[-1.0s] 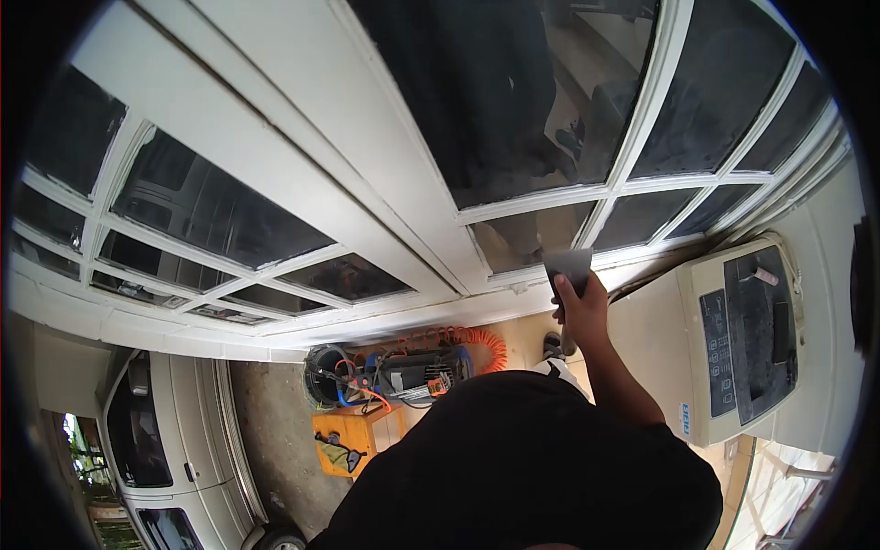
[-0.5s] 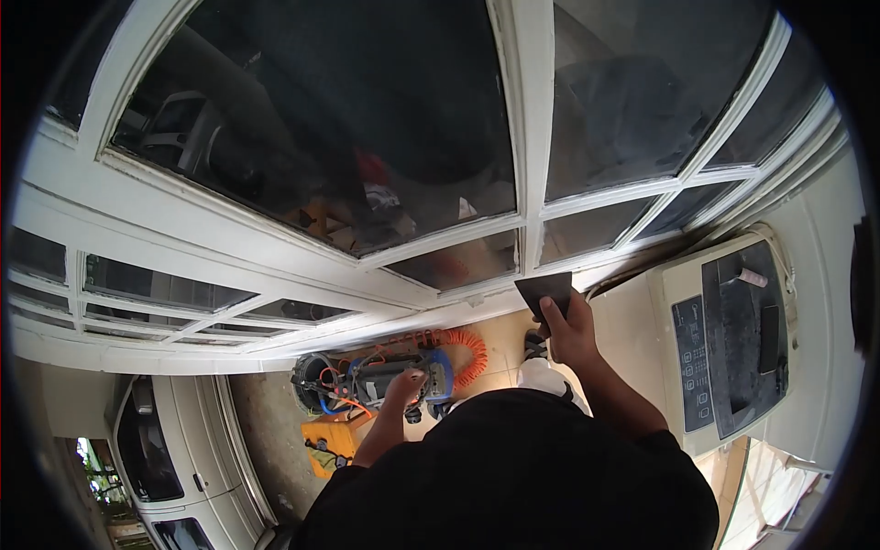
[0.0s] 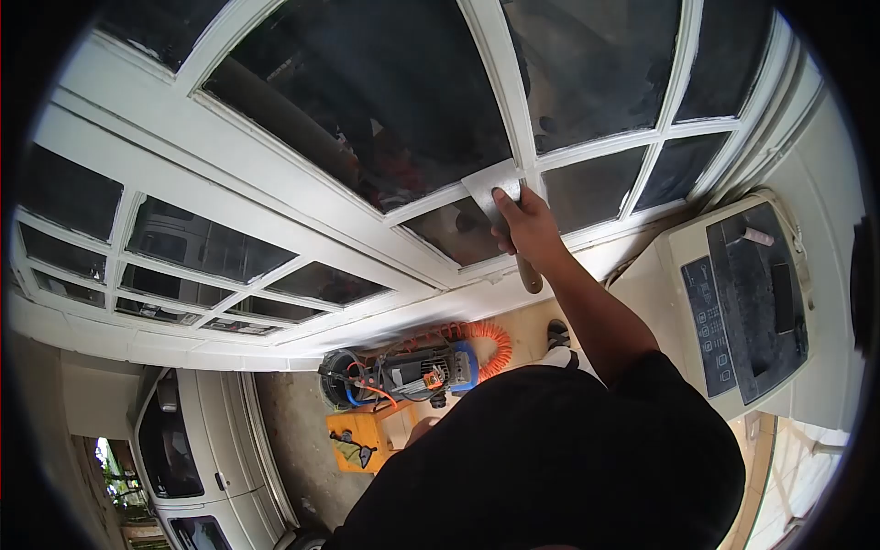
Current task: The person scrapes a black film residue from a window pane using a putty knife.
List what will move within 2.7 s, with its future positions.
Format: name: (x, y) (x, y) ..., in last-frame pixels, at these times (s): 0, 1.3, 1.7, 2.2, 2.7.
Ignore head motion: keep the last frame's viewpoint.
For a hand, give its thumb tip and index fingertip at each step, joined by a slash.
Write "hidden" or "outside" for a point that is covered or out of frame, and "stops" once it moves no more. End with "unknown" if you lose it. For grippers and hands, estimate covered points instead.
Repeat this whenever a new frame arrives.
left hand: (462, 395)/(458, 388) (448, 408)/(446, 401) (446, 404)/(444, 398) (448, 416)/(445, 410) (463, 429)/(461, 423)

